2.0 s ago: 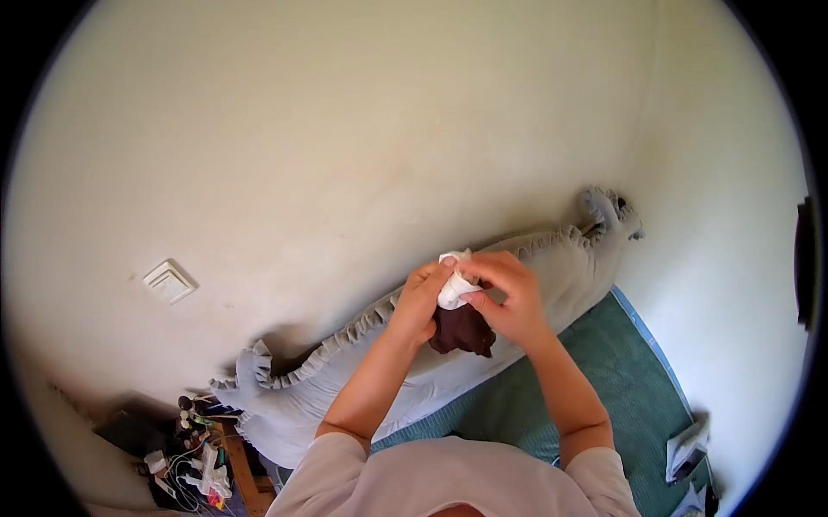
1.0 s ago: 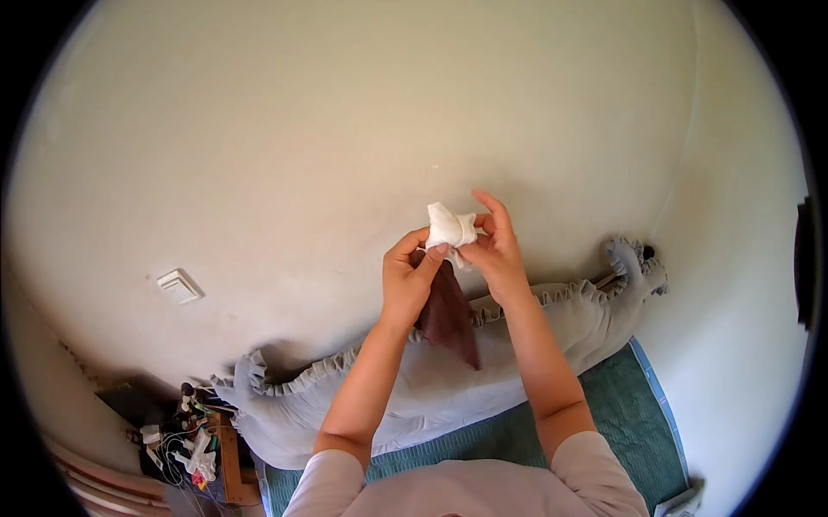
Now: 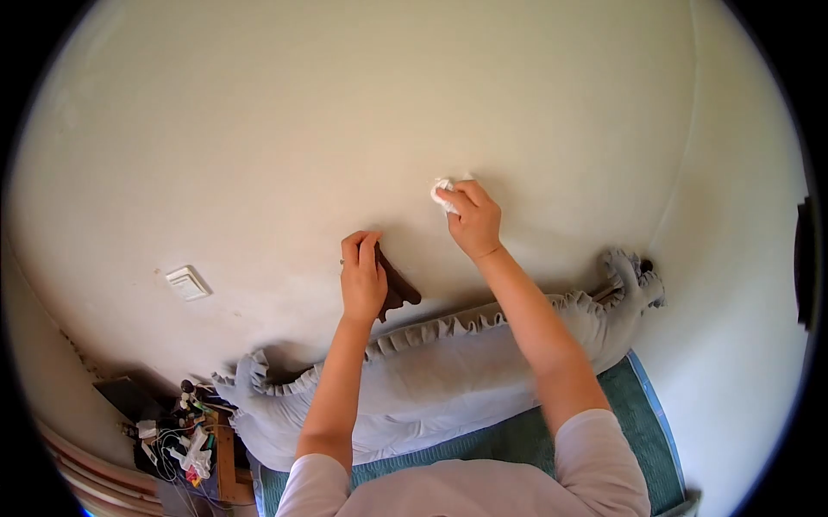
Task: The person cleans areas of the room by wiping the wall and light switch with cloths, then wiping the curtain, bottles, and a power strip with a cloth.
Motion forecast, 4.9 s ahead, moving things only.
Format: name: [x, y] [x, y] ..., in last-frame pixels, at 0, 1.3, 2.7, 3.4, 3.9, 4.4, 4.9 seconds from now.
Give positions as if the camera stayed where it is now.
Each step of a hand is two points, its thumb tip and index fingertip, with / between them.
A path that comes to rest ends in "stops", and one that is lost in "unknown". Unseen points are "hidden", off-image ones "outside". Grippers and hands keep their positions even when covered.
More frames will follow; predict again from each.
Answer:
white wet wipe: [444, 194] [455, 177] [475, 169] [463, 189] [553, 237] [459, 193] [457, 212]
dark brown cloth: [392, 282] [397, 370] [402, 370] [346, 215] [468, 219] [387, 338] [390, 339]
left hand: [373, 258]/[373, 232] [380, 344]/[383, 344] [384, 346]/[393, 343] [361, 209]/[341, 191] [467, 242]/[469, 237] [384, 357]/[392, 338] [393, 363]/[400, 346]
right hand: [463, 194]/[447, 185] [460, 184]/[455, 169] [471, 177]/[469, 162] [472, 201]/[457, 184] [545, 236]/[551, 224] [465, 200]/[457, 185] [473, 215]/[460, 208]

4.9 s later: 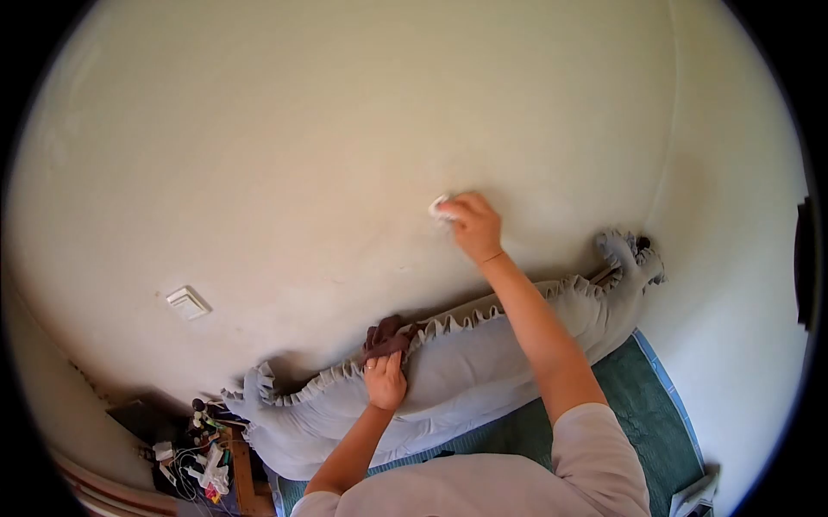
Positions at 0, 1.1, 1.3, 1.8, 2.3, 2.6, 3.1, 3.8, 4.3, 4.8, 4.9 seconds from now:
white wet wipe: [441, 208] [483, 169] [427, 206] [483, 143] [397, 180] [411, 168] [543, 271] [436, 187] [472, 121] [403, 162] [452, 105]
dark brown cloth: [388, 340] [391, 341] [392, 332] [333, 249] [331, 259] [327, 255] [448, 191] [366, 365] [362, 363] [345, 367] [337, 371]
left hand: [394, 364]/[399, 346] [400, 362]/[406, 343] [389, 350]/[393, 329] [327, 256]/[319, 229] [322, 263]/[321, 233] [318, 256]/[313, 231] [466, 206]/[479, 183] [336, 378]/[340, 356] [335, 372]/[334, 359] [299, 371]/[319, 367] [284, 370]/[303, 364]
right hand: [458, 210]/[443, 205] [482, 175]/[482, 162] [441, 206]/[433, 196] [470, 156]/[468, 144] [406, 183]/[398, 176] [415, 174]/[405, 164] [547, 274]/[550, 261] [447, 200]/[437, 194] [457, 142]/[454, 128] [416, 173]/[406, 165] [441, 129]/[436, 114]

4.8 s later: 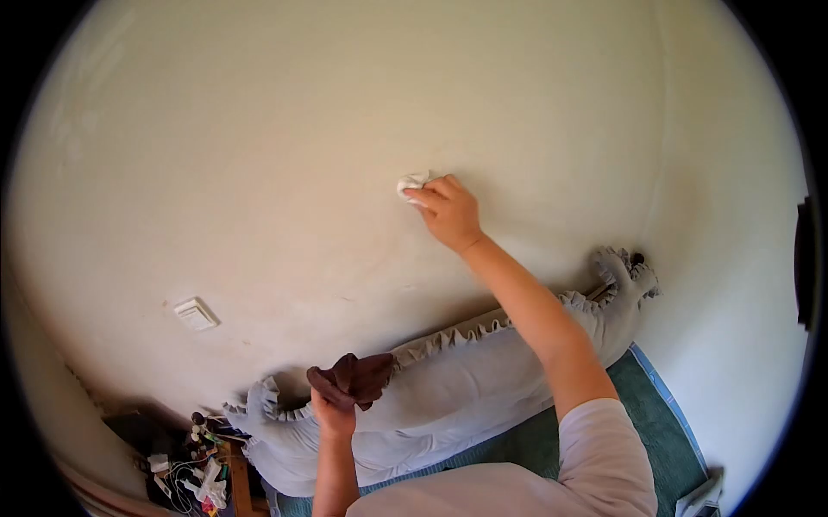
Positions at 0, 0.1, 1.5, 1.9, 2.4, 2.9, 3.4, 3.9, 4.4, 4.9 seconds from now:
white wet wipe: [413, 185] [458, 133] [422, 166] [472, 139] [420, 151] [424, 121] [410, 128] [389, 119] [466, 214] [469, 133]
dark brown cloth: [353, 380] [347, 382] [328, 388] [336, 381] [339, 390] [331, 393] [329, 395] [335, 390] [336, 396] [360, 385]
left hand: [308, 384]/[329, 379] [295, 381]/[314, 375] [291, 385]/[317, 390] [296, 379]/[318, 366] [291, 390]/[312, 370] [285, 386]/[307, 368] [283, 382]/[307, 365] [303, 374]/[318, 376] [302, 378]/[317, 379] [324, 369]/[348, 377]
right hand: [425, 195]/[416, 188] [448, 155]/[443, 140] [434, 176]/[425, 170] [468, 155]/[464, 141] [435, 162]/[425, 154] [429, 139]/[418, 123] [415, 137]/[404, 123] [408, 124]/[393, 131] [482, 217]/[468, 215] [464, 141]/[462, 130]

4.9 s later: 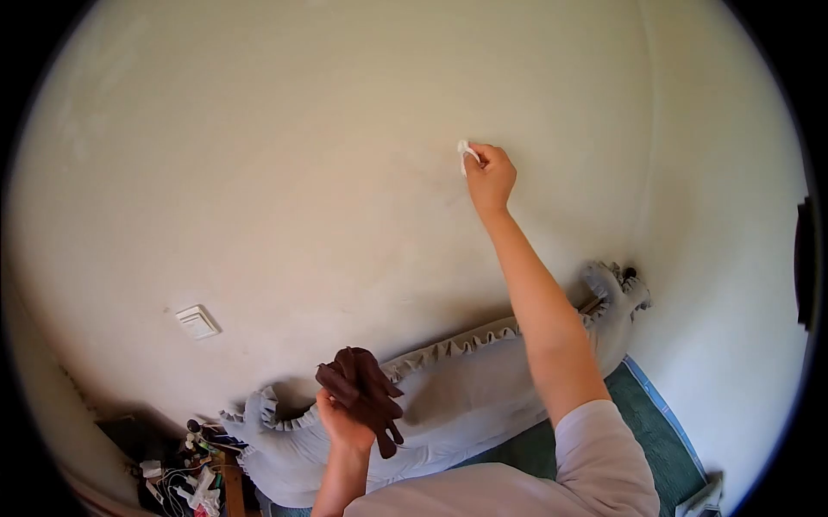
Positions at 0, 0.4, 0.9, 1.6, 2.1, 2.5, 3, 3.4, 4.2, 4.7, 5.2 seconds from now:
white wet wipe: [467, 154] [382, 240] [550, 319] [476, 170] [449, 167] [400, 179] [533, 359] [557, 376] [468, 266] [449, 257] [429, 258]
dark brown cloth: [362, 392] [320, 296] [439, 166] [378, 380] [374, 384] [362, 370] [380, 133] [467, 296] [382, 404] [380, 422] [379, 424]
grey ruffled headboard cover: [452, 401] [452, 401] [452, 401] [452, 401] [452, 401] [452, 401] [452, 401] [452, 401] [441, 430] [438, 445] [430, 448]
left hand: [328, 376]/[350, 384] [303, 298]/[300, 273] [456, 183]/[465, 153] [373, 394]/[378, 375] [384, 394]/[385, 378] [354, 363]/[354, 351] [409, 157]/[388, 151] [455, 307]/[473, 297] [368, 425]/[371, 409] [370, 441]/[375, 423] [370, 445]/[372, 426]
right hand: [462, 162]/[461, 151] [388, 243]/[376, 239] [550, 323]/[556, 312] [478, 167]/[480, 156] [446, 170]/[443, 160] [411, 182]/[402, 172] [531, 359]/[536, 348] [556, 376]/[562, 365] [471, 267]/[472, 255] [446, 269]/[444, 255] [427, 265]/[421, 255]

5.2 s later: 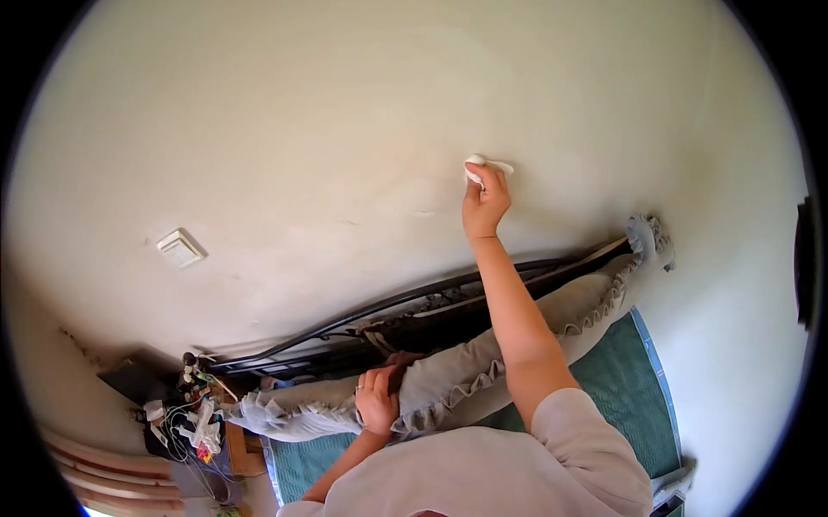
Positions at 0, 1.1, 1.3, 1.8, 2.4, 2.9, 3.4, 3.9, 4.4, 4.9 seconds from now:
white wet wipe: [481, 168] [473, 142] [407, 209] [405, 184] [396, 188] [370, 239] [385, 257] [407, 293] [404, 175] [393, 208]
dark brown cloth: [400, 364] [350, 342] [378, 354] [375, 365] [372, 363] [367, 357] [367, 299] [401, 321] [384, 333] [382, 335]
left hand: [388, 389]/[392, 368] [316, 344]/[333, 329] [353, 352]/[369, 342] [351, 357]/[365, 348] [348, 358]/[364, 347] [352, 348]/[359, 335] [384, 287]/[371, 288] [395, 301]/[398, 294] [376, 319]/[380, 321] [374, 323]/[379, 320]
right hand: [477, 176]/[473, 164] [461, 169]/[451, 155] [419, 223]/[403, 217] [407, 208]/[392, 210] [403, 205]/[402, 209] [384, 241]/[381, 243] [409, 258]/[400, 249] [410, 307]/[402, 283] [422, 176]/[412, 171] [411, 209]/[396, 208]

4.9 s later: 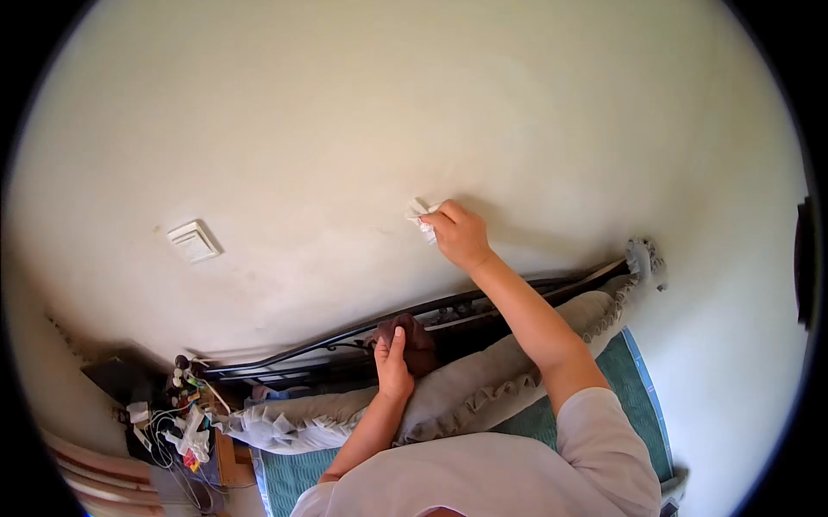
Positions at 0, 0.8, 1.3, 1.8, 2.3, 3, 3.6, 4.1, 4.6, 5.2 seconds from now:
white wet wipe: [424, 218] [468, 238] [574, 250] [555, 269] [555, 194] [377, 227] [341, 244] [268, 258] [171, 261] [198, 254]
dark brown cloth: [409, 343] [352, 223] [479, 204] [432, 302] [406, 309] [441, 351] [402, 367] [295, 376] [234, 312] [235, 303]
left hand: [401, 331]/[406, 328] [395, 241]/[374, 217] [480, 224]/[486, 210] [413, 313]/[422, 299] [397, 309]/[387, 286] [427, 346]/[428, 330] [389, 363]/[388, 349] [288, 378]/[277, 360] [226, 309]/[219, 296] [226, 298]/[220, 286]
right hand: [441, 221]/[428, 219] [482, 242]/[472, 236] [578, 254]/[584, 243] [554, 265]/[559, 256] [552, 202]/[558, 192] [394, 233]/[383, 231] [358, 243]/[344, 243] [288, 259]/[272, 261] [186, 264]/[177, 262] [207, 265]/[200, 262]

